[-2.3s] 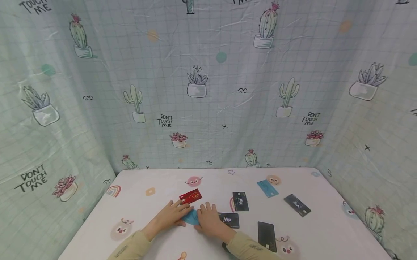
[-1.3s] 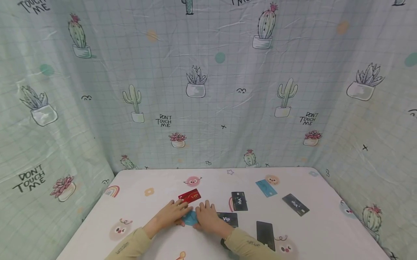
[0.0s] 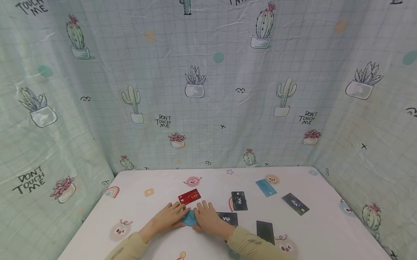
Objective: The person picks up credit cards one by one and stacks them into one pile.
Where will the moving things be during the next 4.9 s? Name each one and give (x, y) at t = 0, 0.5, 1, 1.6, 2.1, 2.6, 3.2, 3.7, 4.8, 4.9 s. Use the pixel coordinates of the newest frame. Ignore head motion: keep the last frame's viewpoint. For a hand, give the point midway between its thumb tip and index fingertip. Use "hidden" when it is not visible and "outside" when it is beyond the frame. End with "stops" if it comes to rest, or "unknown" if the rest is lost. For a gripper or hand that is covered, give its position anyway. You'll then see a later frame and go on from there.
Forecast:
light blue credit card: (189, 217) (190, 219) (192, 219) (196, 219) (202, 221) (207, 221) (213, 220) (220, 221) (225, 221) (225, 221)
left hand: (186, 218) (188, 220) (189, 220) (194, 220) (196, 223) (199, 223) (205, 223) (210, 224) (216, 224) (216, 224)
right hand: (193, 221) (193, 220) (195, 220) (199, 221) (205, 223) (212, 223) (218, 222) (224, 222) (232, 222) (232, 222)

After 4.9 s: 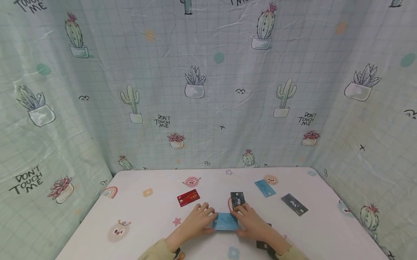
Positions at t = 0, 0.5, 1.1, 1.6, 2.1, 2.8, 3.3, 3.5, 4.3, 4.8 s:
left hand: (216, 224) (215, 223) (216, 223) (215, 223) (216, 222) (216, 223) (216, 223) (216, 223) (212, 221) (204, 218)
right hand: (232, 223) (231, 221) (231, 221) (231, 222) (231, 222) (231, 222) (231, 223) (231, 222) (229, 218) (227, 211)

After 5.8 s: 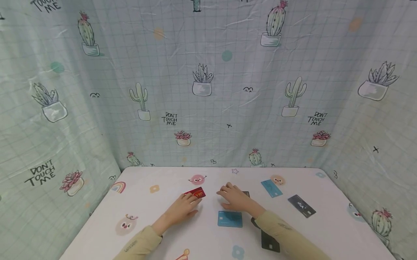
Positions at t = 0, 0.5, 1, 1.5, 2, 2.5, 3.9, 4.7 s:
left hand: (198, 207) (194, 203) (189, 200) stops
right hand: (218, 200) (211, 197) (206, 195) (201, 193) (199, 192) (199, 193) (196, 198) (197, 197)

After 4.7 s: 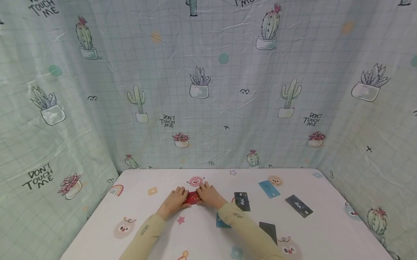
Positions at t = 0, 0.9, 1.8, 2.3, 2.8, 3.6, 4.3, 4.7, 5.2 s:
red VIP credit card: (193, 197) (193, 198) (194, 197) (196, 200) (199, 203) (205, 205) (210, 210) (214, 212) (220, 214)
left hand: (188, 201) (188, 200) (189, 200) (191, 201) (194, 205) (199, 208) (203, 213) (207, 215) (211, 218)
right hand: (196, 198) (196, 199) (196, 199) (198, 201) (202, 204) (207, 207) (214, 211) (218, 213) (225, 215)

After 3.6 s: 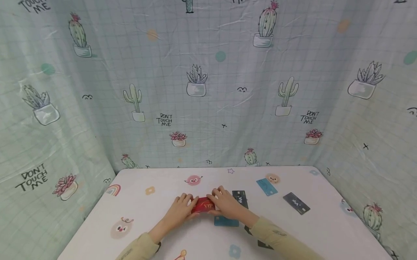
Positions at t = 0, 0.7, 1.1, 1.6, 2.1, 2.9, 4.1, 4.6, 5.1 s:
red VIP credit card: (203, 204) (208, 209) (213, 211) (219, 213) (222, 214) (226, 216) stops
left hand: (197, 207) (202, 212) (205, 214) (209, 217) (213, 217) (218, 218) stops
right hand: (206, 206) (212, 210) (217, 212) (224, 214) (229, 217) (234, 217) (235, 219) stops

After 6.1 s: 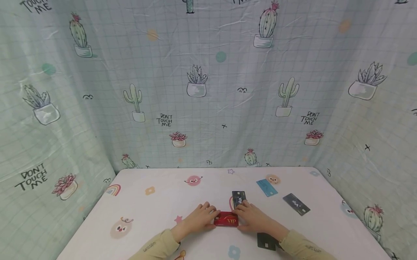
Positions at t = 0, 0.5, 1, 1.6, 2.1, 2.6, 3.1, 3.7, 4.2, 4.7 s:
left hand: (217, 222) (217, 221) (218, 221) (220, 217) (224, 207) (232, 200) stops
right hand: (233, 222) (233, 222) (233, 222) (238, 217) (241, 210) stops

